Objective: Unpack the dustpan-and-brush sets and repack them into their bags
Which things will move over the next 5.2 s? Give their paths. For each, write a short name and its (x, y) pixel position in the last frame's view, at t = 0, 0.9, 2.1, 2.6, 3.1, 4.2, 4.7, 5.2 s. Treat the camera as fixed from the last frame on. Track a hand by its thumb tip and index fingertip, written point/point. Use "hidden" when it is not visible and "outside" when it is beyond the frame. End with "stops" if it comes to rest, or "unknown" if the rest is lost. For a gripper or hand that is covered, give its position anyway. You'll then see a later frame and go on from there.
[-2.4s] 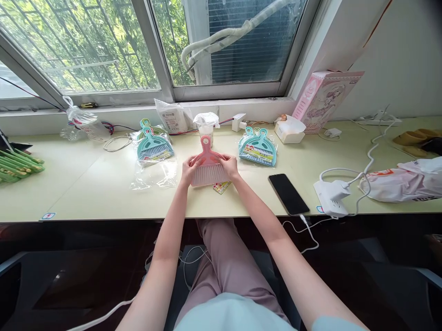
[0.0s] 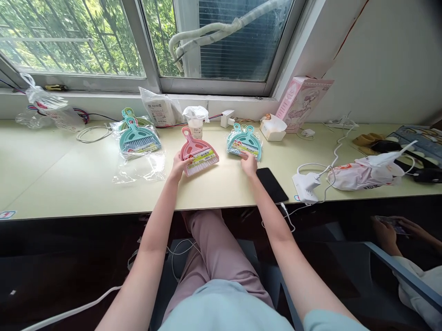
pink dustpan: (198, 154) (196, 153) (197, 152) (199, 150) (201, 150) (199, 156) (198, 158) (188, 163)
pink hand brush: (200, 157) (197, 156) (198, 156) (202, 154) (203, 153) (201, 158) (200, 160) (191, 164)
clear plastic bag: (139, 168) (139, 168) (139, 168) (139, 168) (139, 168) (138, 176) (134, 176) (138, 147)
left hand: (195, 158)/(191, 148) (194, 158)/(190, 148) (194, 156)/(190, 147) (199, 159)/(191, 146) (185, 152)/(181, 146) (157, 174)/(157, 172) (149, 174)/(153, 175) (149, 158)/(153, 157)
right hand: (241, 157)/(239, 151) (235, 144)/(233, 145) (233, 136)/(233, 131) (203, 154)/(205, 153) (204, 156)/(207, 152) (202, 159)/(204, 154) (201, 161)/(203, 152) (196, 164)/(195, 160)

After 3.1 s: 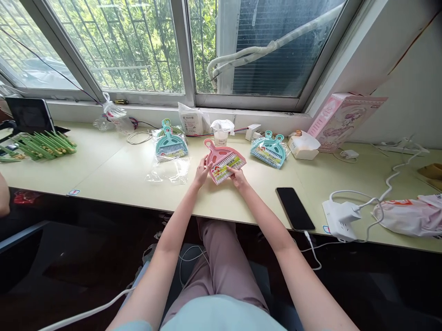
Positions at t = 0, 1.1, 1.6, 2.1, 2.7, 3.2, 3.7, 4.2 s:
pink dustpan: (223, 161) (220, 167) (219, 168) (209, 172) (213, 168) (216, 163) (229, 157) (230, 157)
pink hand brush: (224, 164) (222, 169) (221, 170) (212, 173) (215, 169) (218, 165) (229, 160) (231, 159)
colorful paper label: (226, 168) (224, 172) (223, 173) (218, 177) (219, 173) (221, 170) (230, 164) (231, 163)
clear plastic bag: (168, 171) (165, 177) (162, 176) (170, 152) (175, 146) (188, 141) (227, 151) (229, 155)
left hand: (208, 162)/(205, 155) (181, 177)/(181, 176) (175, 177)/(177, 178) (177, 163)/(180, 162) (188, 156)/(191, 155) (196, 154)/(188, 148) (222, 159)/(222, 156) (229, 170)/(226, 161)
right hand: (225, 167)/(229, 164) (223, 170)/(225, 165) (222, 171)/(224, 163) (216, 174)/(217, 169) (218, 171)/(219, 167) (221, 168)/(223, 164) (230, 162)/(232, 161) (231, 163)/(233, 161)

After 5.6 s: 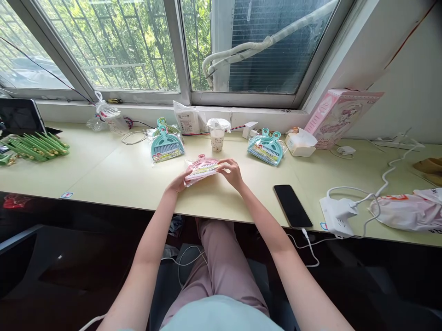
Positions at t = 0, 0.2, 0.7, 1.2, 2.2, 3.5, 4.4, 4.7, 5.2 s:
pink dustpan: (202, 169) (204, 167) (207, 166) (207, 165) (212, 160) (268, 152) (264, 151) stops
pink hand brush: (202, 171) (204, 169) (207, 168) (207, 167) (212, 164) (268, 155) (264, 154) stops
colorful paper label: (202, 172) (205, 171) (208, 171) (208, 170) (213, 168) (268, 159) (263, 158) stops
clear plastic bag: (202, 169) (204, 167) (207, 166) (207, 166) (212, 162) (268, 154) (264, 153) stops
white tissue: (218, 124) (218, 124) (218, 124) (218, 124) (218, 124) (218, 124) (213, 123) (213, 124) (222, 115)
left hand: (194, 170)/(198, 165) (198, 177)/(195, 163) (200, 181)/(198, 165) (202, 183)/(199, 163) (201, 169)/(200, 166) (210, 159)/(215, 164) (212, 161)/(216, 167) stops
right hand: (217, 169)/(217, 171) (217, 168)/(218, 171) (218, 166)/(220, 169) (219, 167)/(220, 160) unknown

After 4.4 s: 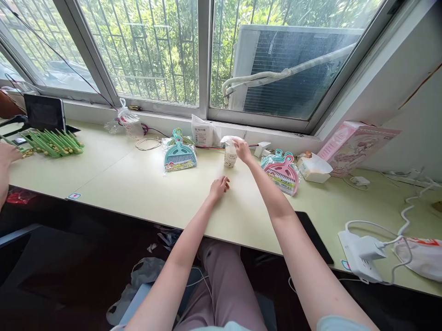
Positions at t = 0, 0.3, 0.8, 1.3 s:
white tissue: (231, 140) (230, 140) (240, 134) (229, 141)
right hand: (234, 142)/(230, 140) (234, 142)/(233, 144) (240, 129)/(238, 132) (235, 140)/(232, 139)

